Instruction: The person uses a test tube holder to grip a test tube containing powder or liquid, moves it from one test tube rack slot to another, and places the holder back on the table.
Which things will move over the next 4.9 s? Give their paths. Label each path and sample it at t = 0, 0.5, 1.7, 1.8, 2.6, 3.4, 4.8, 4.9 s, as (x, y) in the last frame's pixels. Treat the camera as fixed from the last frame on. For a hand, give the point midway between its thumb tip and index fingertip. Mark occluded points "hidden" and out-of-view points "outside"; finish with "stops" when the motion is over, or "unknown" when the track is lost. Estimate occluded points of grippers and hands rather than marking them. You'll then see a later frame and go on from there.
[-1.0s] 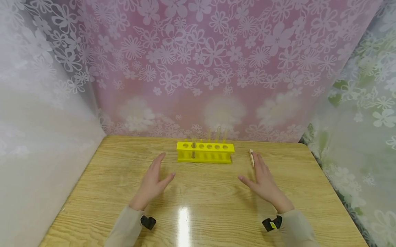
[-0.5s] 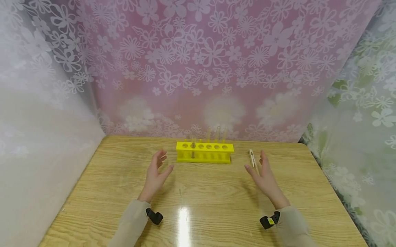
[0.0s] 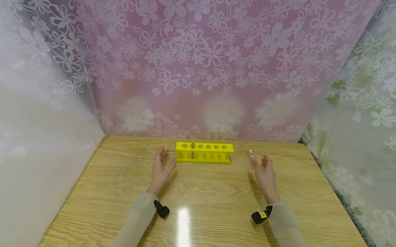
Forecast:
left hand: (175, 154) (179, 153) (187, 152) stops
right hand: (263, 155) (261, 158) (257, 163) (256, 164) (257, 164) (256, 162) (262, 164) (261, 164)

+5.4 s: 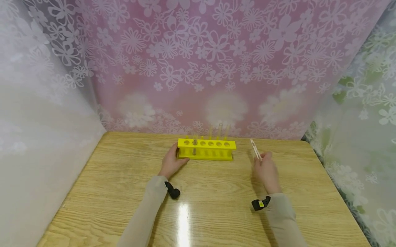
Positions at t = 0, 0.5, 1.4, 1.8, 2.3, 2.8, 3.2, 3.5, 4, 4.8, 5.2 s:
wooden test tube holder: (256, 150) (257, 147) (251, 143) (247, 142) (241, 139) (233, 138) (227, 138) (222, 137) (213, 137) (206, 137) (204, 136)
right hand: (263, 156) (262, 153) (256, 150) (251, 149) (245, 146) (238, 146) (231, 145) (226, 145) (218, 145) (212, 145) (210, 146)

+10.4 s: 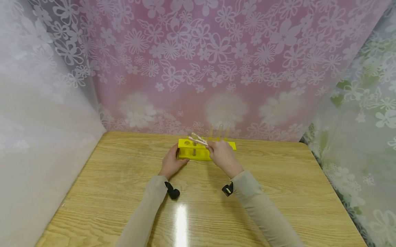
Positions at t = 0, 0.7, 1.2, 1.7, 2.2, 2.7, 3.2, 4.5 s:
wooden test tube holder: (200, 141) (200, 142) (201, 142) (201, 142) (201, 141) (202, 138) (203, 136) (203, 129)
glass test tube with dark contents: (195, 143) (195, 144) (195, 144) (195, 144) (195, 143) (196, 141) (196, 140) (197, 134)
right hand: (210, 148) (211, 150) (212, 151) (211, 151) (211, 149) (211, 145) (212, 143) (214, 139)

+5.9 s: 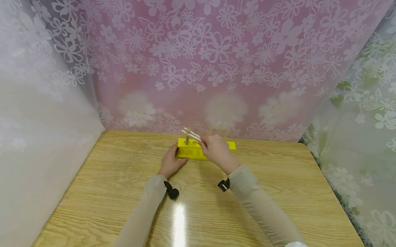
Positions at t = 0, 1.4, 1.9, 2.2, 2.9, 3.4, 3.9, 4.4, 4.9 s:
wooden test tube holder: (193, 135) (192, 141) (192, 140) (192, 139) (192, 137) (192, 135) (196, 129) (201, 127) (204, 128)
right hand: (202, 141) (203, 149) (202, 148) (202, 146) (202, 142) (203, 140) (206, 136) (209, 135) (212, 136)

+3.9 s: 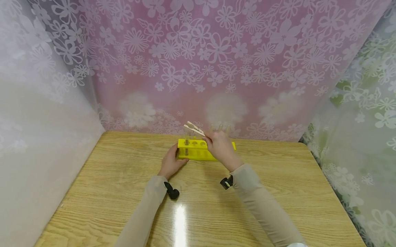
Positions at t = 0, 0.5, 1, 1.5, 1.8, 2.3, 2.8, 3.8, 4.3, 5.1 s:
wooden test tube holder: (196, 130) (200, 128) (204, 128) (212, 126) (220, 126) (237, 129) (245, 134) (253, 148) (258, 153) (260, 157)
right hand: (206, 136) (209, 135) (212, 137) (218, 134) (227, 134) (242, 137) (250, 140) (256, 155) (262, 160) (264, 163)

